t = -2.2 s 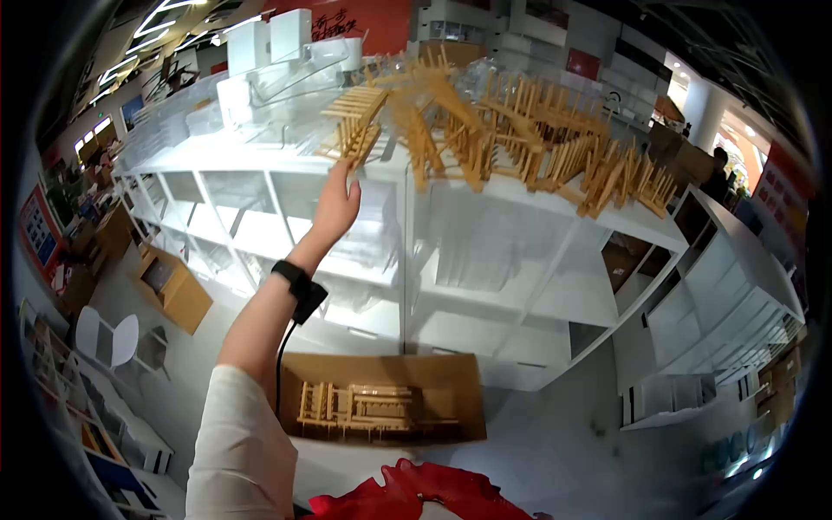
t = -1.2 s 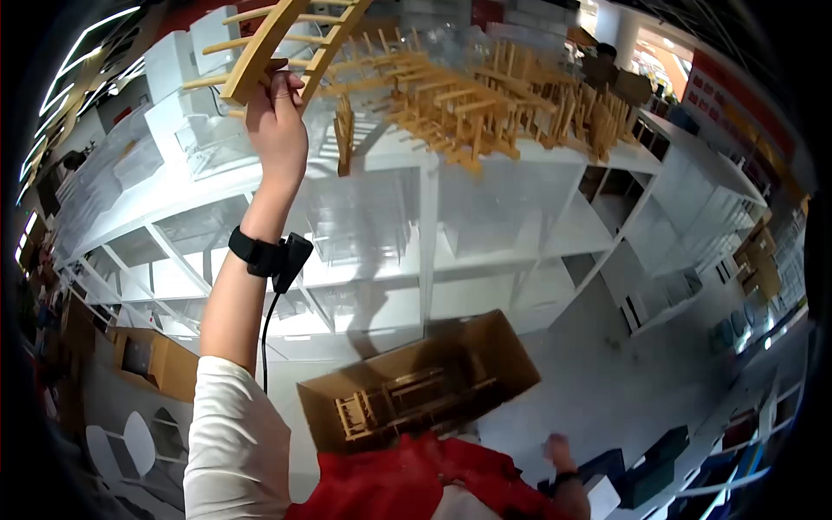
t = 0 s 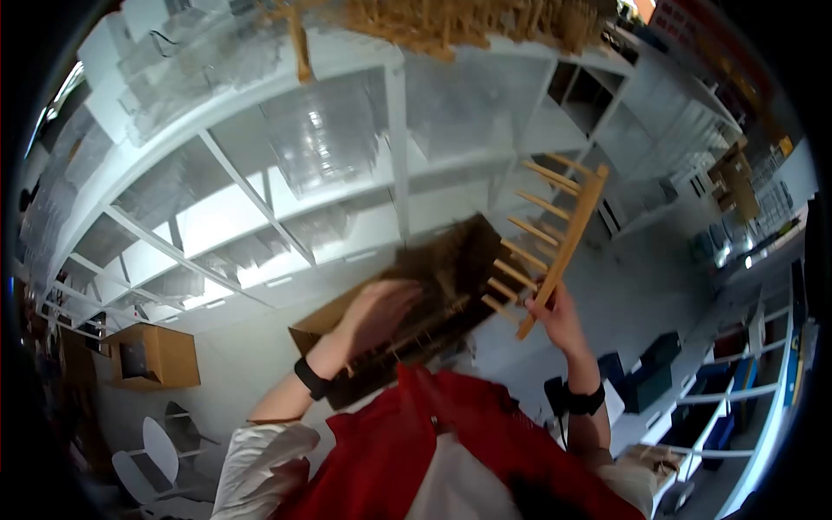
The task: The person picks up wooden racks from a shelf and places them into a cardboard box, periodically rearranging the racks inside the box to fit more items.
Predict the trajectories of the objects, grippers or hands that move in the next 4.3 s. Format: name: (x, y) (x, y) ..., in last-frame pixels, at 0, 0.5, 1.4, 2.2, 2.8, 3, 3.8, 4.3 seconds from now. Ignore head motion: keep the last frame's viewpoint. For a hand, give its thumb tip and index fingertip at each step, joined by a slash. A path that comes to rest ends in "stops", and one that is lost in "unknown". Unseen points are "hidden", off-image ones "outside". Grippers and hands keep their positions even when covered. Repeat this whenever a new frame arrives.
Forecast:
wooden peg dish rack: (553, 244) (527, 290) (486, 263) (449, 282) (453, 300) (435, 303) (358, 341) (347, 348)
left hand: (409, 311)/(418, 297) (449, 321)/(449, 291) (464, 285)/(470, 287) (433, 350)/(432, 351) (430, 345)/(431, 346) (433, 344)/(427, 346) (347, 354)/(341, 350) (345, 363)/(336, 359)
right hand: (532, 299)/(536, 283) (553, 336)/(545, 322) (498, 261)/(490, 249) (462, 264)/(463, 265) (470, 300)/(472, 303) (450, 300)/(453, 305) (399, 332)/(392, 340) (371, 328)/(374, 334)

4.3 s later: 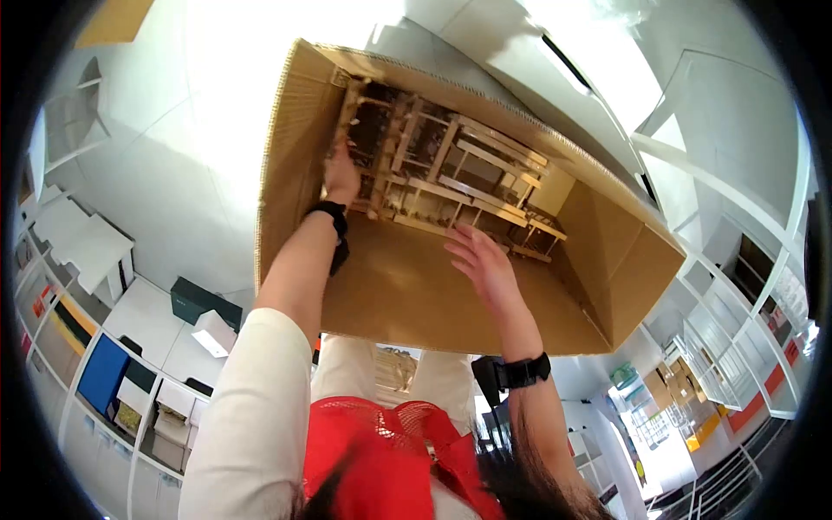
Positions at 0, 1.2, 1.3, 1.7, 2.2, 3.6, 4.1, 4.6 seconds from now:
left hand: (343, 165)/(335, 142) (266, 320)/(286, 272) unknown
right hand: (476, 234)/(459, 226) (485, 436)/(487, 430) (482, 436)/(478, 429) (569, 431)/(564, 423) (542, 407)/(539, 399) (562, 420)/(562, 411) (512, 391)/(512, 385) (617, 414)/(614, 407)

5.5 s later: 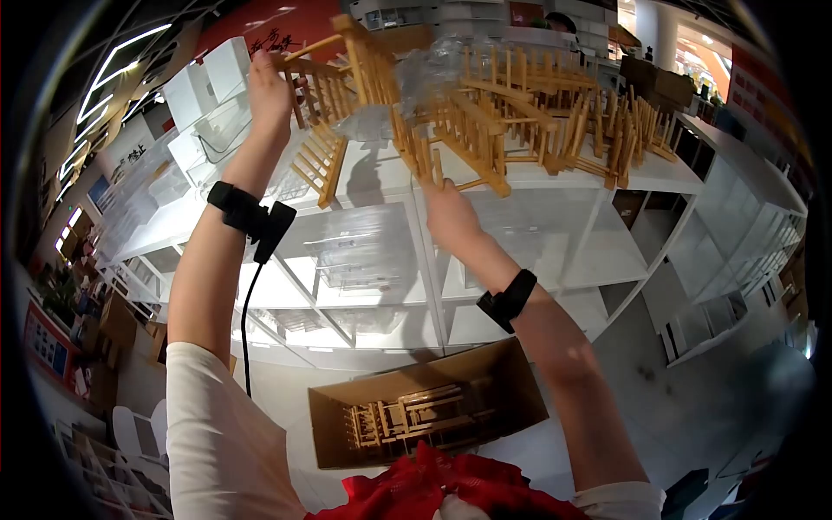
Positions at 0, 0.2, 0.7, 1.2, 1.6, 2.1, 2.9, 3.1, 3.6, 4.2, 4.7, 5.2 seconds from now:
wooden peg dish rack: (341, 78) (331, 85) (275, 158) (276, 293) (334, 385) (391, 421) (369, 439) (371, 437) (352, 428) stops
wooden peg dish rack: (451, 149) (451, 143) (449, 125) stops
left hand: (261, 52)/(281, 54) (227, 101)/(256, 93) (248, 237)/(259, 223) (215, 343)/(237, 329) (325, 426)/(310, 411) (321, 445)/(314, 428) (321, 450)/(320, 447) (321, 450)/(321, 447) (321, 451)/(321, 448) (322, 452)/(322, 451) (288, 442)/(288, 435) (286, 488)/(288, 488)
right hand: (440, 209)/(428, 183) (426, 198)/(422, 177) (420, 190)/(420, 166) (441, 255)/(416, 265) (360, 398)/(351, 409) (404, 439)/(411, 441) (390, 426)/(389, 422) (394, 430)/(395, 427) (361, 445)/(371, 445) (378, 448)/(385, 447) (462, 403)/(473, 395) (416, 237)/(429, 209)

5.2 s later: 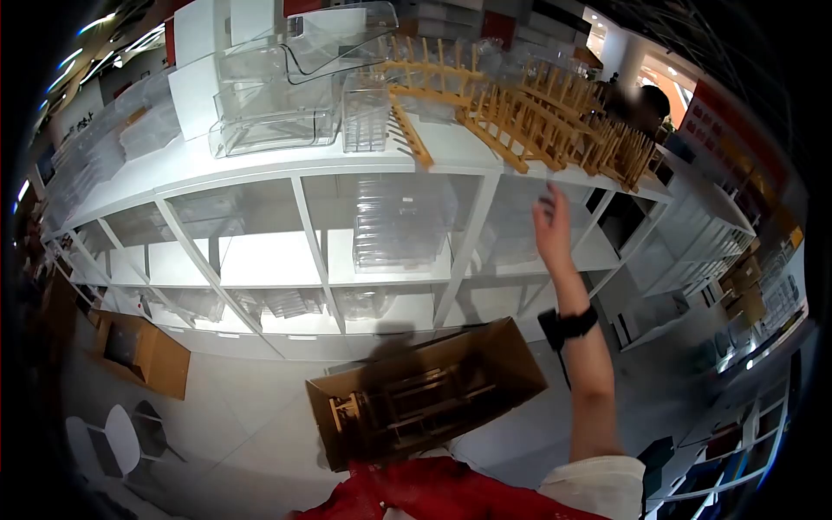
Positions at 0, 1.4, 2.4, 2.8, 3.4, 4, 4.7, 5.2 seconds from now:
plastic-wrapped wooden rack: hidden (423, 374) (416, 379) (422, 358) (286, 389) (253, 401) (254, 406) (289, 408)
plastic-wrapped wooden rack: hidden (421, 368) (416, 375) (427, 341) (414, 359) (401, 380) (387, 389) (366, 411)
left hand: (306, 501)/(305, 502) outside outside (368, 417)/(359, 404) (268, 421)/(277, 417) (251, 442)/(254, 436) (256, 450)/(253, 446) (262, 446)/(277, 441)
right hand: (535, 206)/(549, 184) (453, 370)/(447, 361) (439, 377)/(436, 371) (451, 369)/(447, 352) (439, 357)/(431, 356) (423, 387)/(426, 369) (408, 403)/(406, 383) (387, 418)/(383, 396)

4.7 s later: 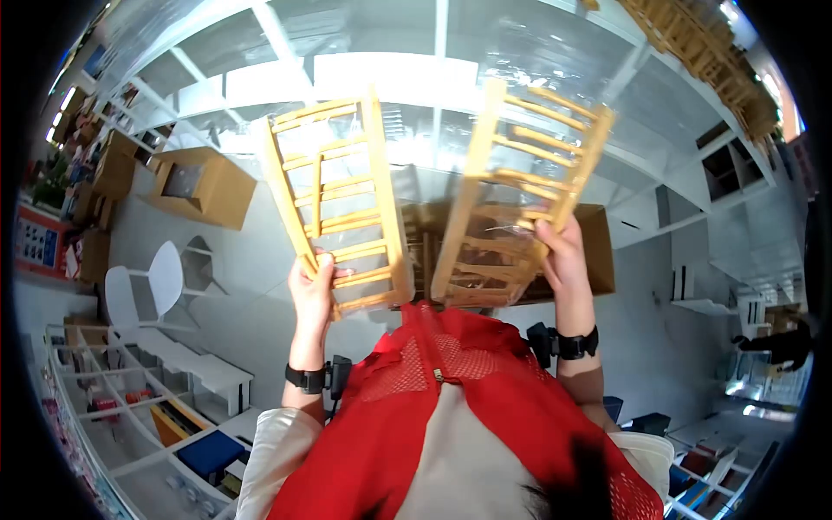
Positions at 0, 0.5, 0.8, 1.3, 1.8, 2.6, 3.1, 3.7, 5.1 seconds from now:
plastic-wrapped wooden rack: (335, 205) (381, 211) (411, 199) (484, 224) (541, 240) (574, 213) (485, 237) (495, 222) (495, 222)
plastic-wrapped wooden rack: (523, 198) (494, 216) (468, 218) (498, 219) (548, 238) (576, 209) (485, 233) (497, 216) (497, 216)
left hand: (326, 256)/(324, 252) (338, 250)/(357, 247) (373, 233)/(397, 228) (452, 234)/(450, 222) (515, 240)/(517, 242) (523, 284)/(508, 282) (472, 294)/(468, 294) (471, 298)/(466, 290) (468, 384)/(464, 383)
right hand: (540, 222)/(540, 200) (521, 228)/(517, 203) (506, 217)/(492, 196) (514, 212)/(520, 195) (568, 263)/(555, 246) (594, 237)/(594, 223) (506, 238)/(502, 232) (527, 243)/(524, 233) (649, 258)/(647, 259)

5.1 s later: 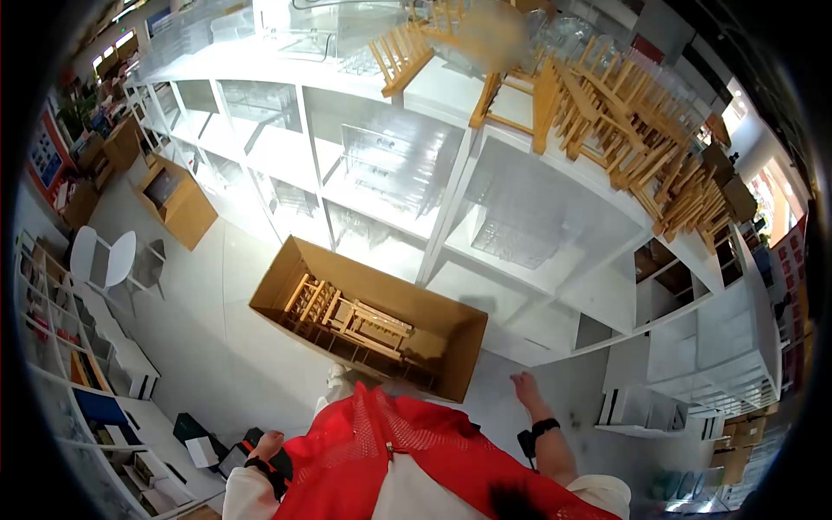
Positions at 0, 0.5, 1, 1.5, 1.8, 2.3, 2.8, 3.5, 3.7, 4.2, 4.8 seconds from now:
wooden peg dish rack: (517, 104) (517, 104) (533, 121) (513, 282) (391, 296) (355, 299) (344, 303) (350, 309) (354, 320) (335, 326) (335, 329)
left hand: (281, 436)/(282, 435) (268, 374)/(270, 372) (220, 303)/(224, 305) (271, 242)/(278, 240) (311, 259)/(338, 263) (331, 291)/(335, 292) (320, 303)/(320, 301) (335, 323)/(340, 323) (328, 329)/(339, 326) (280, 294)/(284, 292) (283, 293)/(285, 291)
right hand: (512, 377)/(513, 378) (500, 162)/(515, 130) (472, 138)/(470, 130) (503, 329)/(538, 316) (442, 304)/(436, 305) (396, 363)/(402, 363) (403, 376)/(402, 373) (372, 317)/(374, 321) (374, 316)/(374, 314) (358, 322)/(352, 318) (356, 338)/(362, 330)

